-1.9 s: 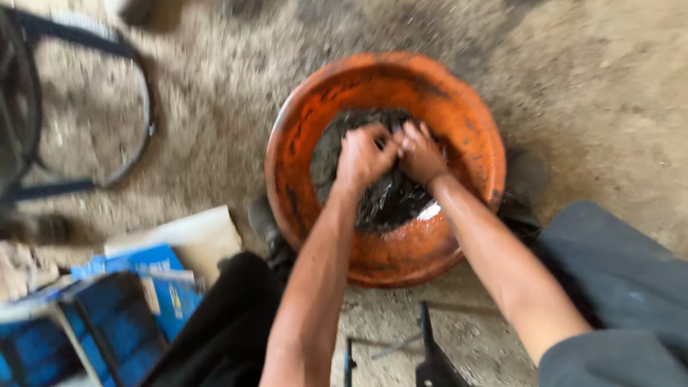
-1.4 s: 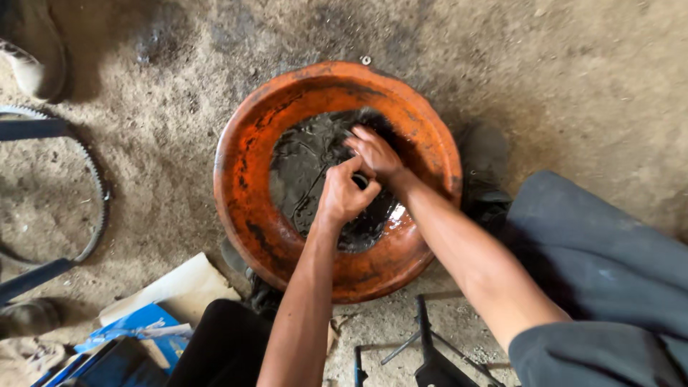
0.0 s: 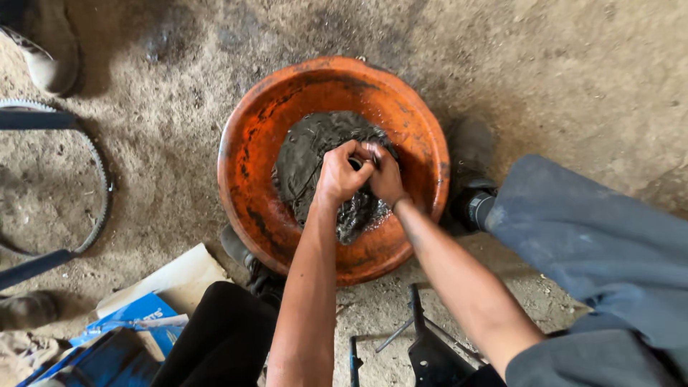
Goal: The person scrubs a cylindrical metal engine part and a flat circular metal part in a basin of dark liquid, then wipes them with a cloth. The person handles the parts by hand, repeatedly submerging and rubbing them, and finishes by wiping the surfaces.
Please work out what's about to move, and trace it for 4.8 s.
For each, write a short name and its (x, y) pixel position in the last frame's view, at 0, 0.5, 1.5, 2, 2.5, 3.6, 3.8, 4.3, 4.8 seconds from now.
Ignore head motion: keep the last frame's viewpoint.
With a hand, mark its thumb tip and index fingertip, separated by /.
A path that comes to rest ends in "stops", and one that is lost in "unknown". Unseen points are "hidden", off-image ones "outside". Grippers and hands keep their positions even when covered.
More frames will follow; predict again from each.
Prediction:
flanged metal tube: (355, 164) (360, 161) (354, 167) (335, 137) stops
small dark wet rag: (371, 149) (385, 146) (364, 201) (349, 183) hidden hidden hidden hidden hidden
left hand: (368, 162)/(367, 157) (374, 160)/(370, 152) (367, 165)/(364, 157) (343, 153)/(320, 125) (166, 189)/(115, 158) (124, 99)/(131, 99) (172, 84)/(175, 86) (178, 93)/(172, 86) (172, 161)/(157, 137)
right hand: (368, 163)/(363, 151) (382, 163)/(388, 145) (346, 204)/(354, 185) (356, 199)/(352, 178) (334, 152)/(333, 138) (358, 156)/(357, 144) (366, 157)/(364, 147) (398, 165)/(398, 155) (394, 94)/(394, 61)

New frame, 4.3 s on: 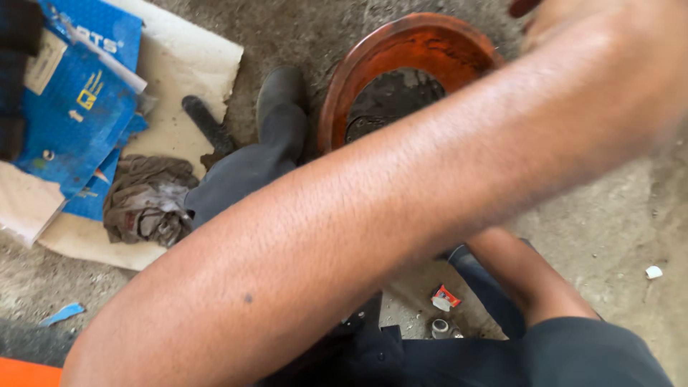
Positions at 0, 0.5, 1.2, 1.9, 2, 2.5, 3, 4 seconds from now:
small dark wet rag: hidden hidden (451, 164) hidden hidden hidden (439, 160) (461, 112)
left hand: (616, 64)/(618, 54) (551, 72)/(568, 47) (502, 71)/(517, 53) (502, 88)/(520, 63) (508, 78)/(520, 59) (519, 90)/(531, 68) (501, 76)/(514, 59) (507, 74)/(518, 55)
right hand: (429, 195)/(430, 189) (463, 156)/(485, 144) (454, 174)/(471, 154) (433, 127)/(451, 121) (448, 128)/(458, 120) (416, 140)/(432, 136) (439, 166)/(457, 152) (471, 130)/(465, 113)

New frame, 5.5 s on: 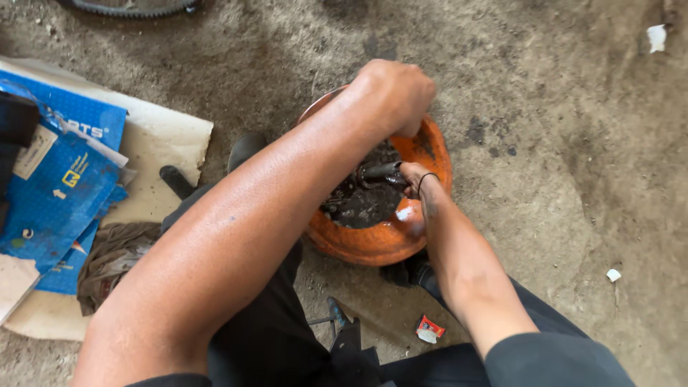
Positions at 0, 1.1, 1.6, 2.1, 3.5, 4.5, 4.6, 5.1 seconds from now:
flanged metal tube: (378, 174) (378, 174) (378, 174) (378, 174) (378, 174) (376, 190) (373, 180) (372, 177)
small dark wet rag: hidden (402, 188) (393, 167) (423, 156) (392, 206) (391, 201) (392, 198) (381, 206)
left hand: (397, 129)/(402, 116) (407, 135)/(406, 115) (403, 135)/(406, 110) (404, 140)/(406, 115) (373, 144)/(371, 133) (366, 185)/(367, 177) (358, 176)/(360, 170) (353, 200)/(355, 171)
right hand: (396, 174)/(394, 182) (416, 188)/(401, 175) (397, 181)/(400, 172) (414, 158)/(420, 159) (391, 211)/(399, 199) (384, 209)/(390, 195) (384, 208)/(391, 195) (375, 215)/(386, 195)

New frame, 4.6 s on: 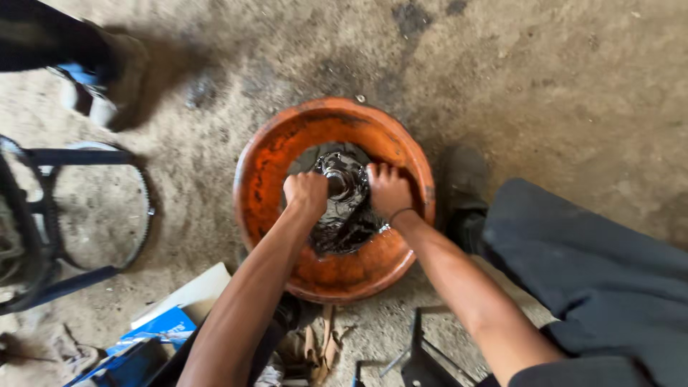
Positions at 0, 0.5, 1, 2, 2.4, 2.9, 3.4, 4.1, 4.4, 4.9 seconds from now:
flanged metal tube: (335, 184) (317, 195) (310, 195) (306, 182) (307, 179) (316, 185) (316, 187) (313, 186) (308, 179) (310, 191)
small dark wet rag: (376, 168) (380, 180) (355, 194) (314, 189) (321, 193) (316, 176) (317, 179) (313, 185) (322, 203) (326, 184)
left hand: (314, 202)/(314, 193) (319, 229)/(295, 211) (319, 225)/(298, 216) (335, 210)/(304, 195) (336, 207)/(302, 196) (342, 212)/(306, 195) (343, 213)/(306, 196) (347, 214)/(308, 197) (337, 206)/(305, 193) (338, 217)/(307, 201)
right hand: (377, 184)/(374, 165) (382, 192)/(376, 167) (350, 197)/(354, 197) (314, 192)/(311, 185) (317, 201)/(317, 192) (310, 185)/(314, 176) (308, 187)/(312, 177) (309, 194)/(310, 184) (318, 208)/(317, 198) (319, 196)/(324, 188)

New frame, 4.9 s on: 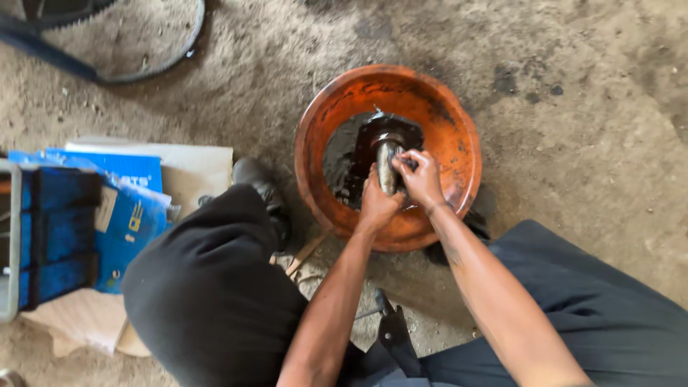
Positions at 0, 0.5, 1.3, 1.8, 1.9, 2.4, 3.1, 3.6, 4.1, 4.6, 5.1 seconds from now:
small dark wet rag: (406, 162) (389, 157) (380, 163) (387, 174) (391, 172) (392, 160) (392, 168) (392, 163) (392, 159) (397, 171) (391, 170)
left hand: (403, 194)/(374, 163) (398, 196)/(373, 164) (388, 191)/(376, 164) (389, 188)/(374, 157) (388, 192)/(368, 160) (401, 199)/(373, 156) (379, 151)/(365, 153) (377, 151)/(363, 158) (378, 145)/(364, 152) (377, 143)/(365, 151) (371, 144)/(359, 152)
right hand: (394, 167)/(399, 164) (384, 158)/(389, 153) (375, 168)/(380, 164) (383, 176)/(383, 178) (386, 169)/(386, 173) (381, 170)/(396, 158) (386, 199)/(386, 166) (384, 176)/(388, 174) (390, 174)/(393, 161) (404, 191)/(405, 178) (386, 191)/(389, 177)

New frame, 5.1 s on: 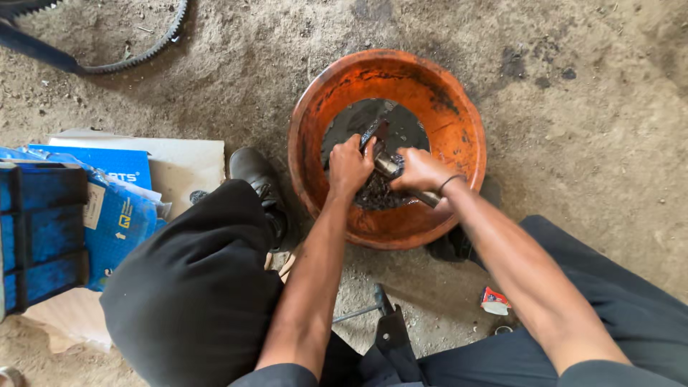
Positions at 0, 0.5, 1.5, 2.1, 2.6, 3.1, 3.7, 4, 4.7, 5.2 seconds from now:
flanged metal tube: (386, 166) (394, 159) (399, 157) (387, 148) (386, 143) (392, 144) (403, 149) (410, 163) (415, 169) (422, 185)
small dark wet rag: (397, 166) (418, 167) (377, 182) (397, 175) (389, 177) (365, 165) (357, 149) (356, 149) (362, 148) (377, 162)
left hand: (373, 141)/(361, 150) (377, 133)/(365, 144) (365, 128)/(353, 140) (347, 130)/(342, 141) (352, 130)/(338, 139) (337, 140)/(346, 140) (336, 144)/(342, 141) (341, 153)/(352, 143) (349, 152)/(345, 141) (365, 169)/(352, 145)
right hand: (393, 188)/(395, 172) (421, 183)/(408, 159) (382, 205)/(377, 181) (398, 181)/(400, 164) (384, 177)/(383, 175) (368, 184)/(369, 164) (363, 168)/(359, 147) (360, 153)/(352, 140) (369, 152)/(359, 142) (373, 170)/(369, 159)

